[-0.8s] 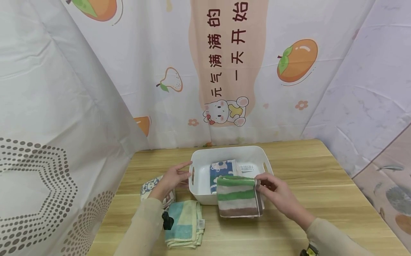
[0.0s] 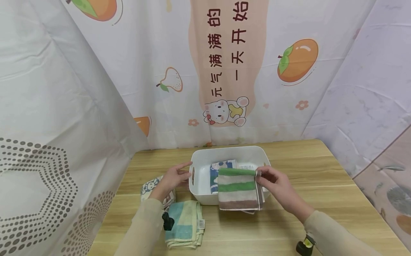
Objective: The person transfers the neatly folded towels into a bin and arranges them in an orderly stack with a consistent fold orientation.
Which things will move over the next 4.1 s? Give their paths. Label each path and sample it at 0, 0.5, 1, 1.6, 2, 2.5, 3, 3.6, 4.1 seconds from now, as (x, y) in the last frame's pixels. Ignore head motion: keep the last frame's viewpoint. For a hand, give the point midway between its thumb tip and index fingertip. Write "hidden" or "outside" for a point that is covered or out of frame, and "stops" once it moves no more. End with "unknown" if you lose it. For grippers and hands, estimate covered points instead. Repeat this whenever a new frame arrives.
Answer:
green, gray and brown striped towel: (240, 190) (241, 184) (240, 180) (241, 173) (241, 171) (238, 170) (235, 169) (234, 169) (232, 164)
left hand: (189, 169) (190, 169) (189, 168) (197, 160) (208, 163) (216, 164) (218, 166) (219, 166) (217, 162)
right hand: (255, 178) (256, 172) (256, 168) (257, 164) (256, 162) (254, 161) (252, 160) (252, 158) (251, 157)

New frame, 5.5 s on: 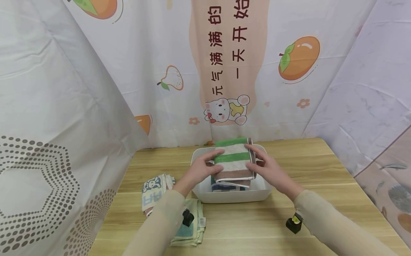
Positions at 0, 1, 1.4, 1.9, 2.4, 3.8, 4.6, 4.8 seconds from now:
green, gray and brown striped towel: (234, 161) (229, 157) (228, 158) (227, 160) (228, 164) (227, 169) stops
left hand: (223, 160) (220, 157) (220, 158) (219, 160) (221, 163) (220, 170) (217, 167) (217, 168)
right hand: (245, 155) (238, 151) (236, 151) (234, 153) (234, 156) (233, 166) (236, 168) (236, 168)

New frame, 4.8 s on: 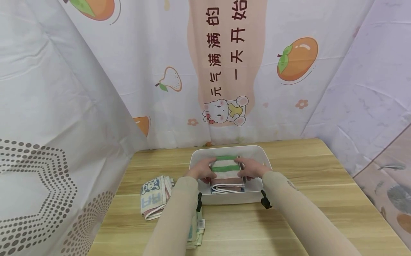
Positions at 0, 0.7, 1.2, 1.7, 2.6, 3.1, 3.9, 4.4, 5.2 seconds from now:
left hand: (215, 169) (214, 169) (214, 166) (212, 163) (201, 165) (194, 172) (183, 183) (177, 192) (170, 201)
right hand: (235, 170) (239, 169) (242, 167) (245, 166) (253, 160) (258, 158) (266, 159) (269, 162) (267, 167)

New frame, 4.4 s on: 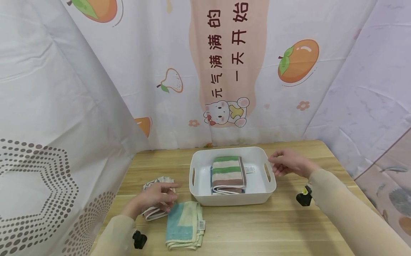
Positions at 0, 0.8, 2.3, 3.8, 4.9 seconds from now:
left hand: (177, 193) (171, 202) (171, 213) (172, 216) (175, 219)

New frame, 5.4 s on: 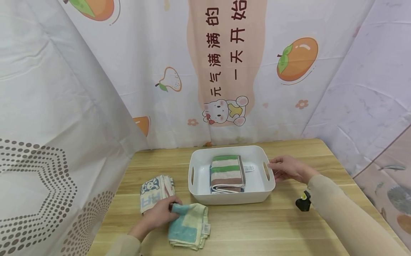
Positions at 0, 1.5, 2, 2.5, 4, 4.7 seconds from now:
light blue and pale yellow towel: (189, 225) (200, 220) (205, 218) (209, 217) (215, 210) (214, 211)
left hand: (178, 215) (192, 209) (196, 208) (200, 208) (205, 204) (204, 206)
right hand: (267, 168) (257, 158) (241, 169) (228, 185) (216, 200) (223, 203)

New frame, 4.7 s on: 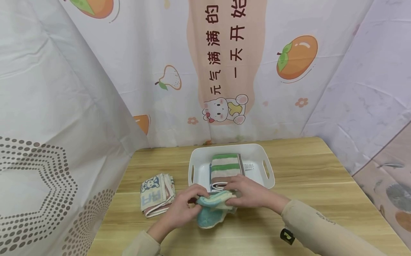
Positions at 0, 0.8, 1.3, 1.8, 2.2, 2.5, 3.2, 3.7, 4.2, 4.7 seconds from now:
light blue and pale yellow towel: (215, 208) (220, 203) (222, 198) (222, 197) (224, 196) (224, 194) (219, 187) (219, 184) (221, 182) (225, 175)
left hand: (204, 204) (207, 196) (204, 190) (209, 195) (211, 195) (211, 193) (206, 186) (205, 183) (208, 179) (215, 170)
right hand: (223, 201) (227, 192) (228, 185) (227, 182) (229, 179) (229, 175) (231, 170) (228, 179) (228, 180) (231, 171)

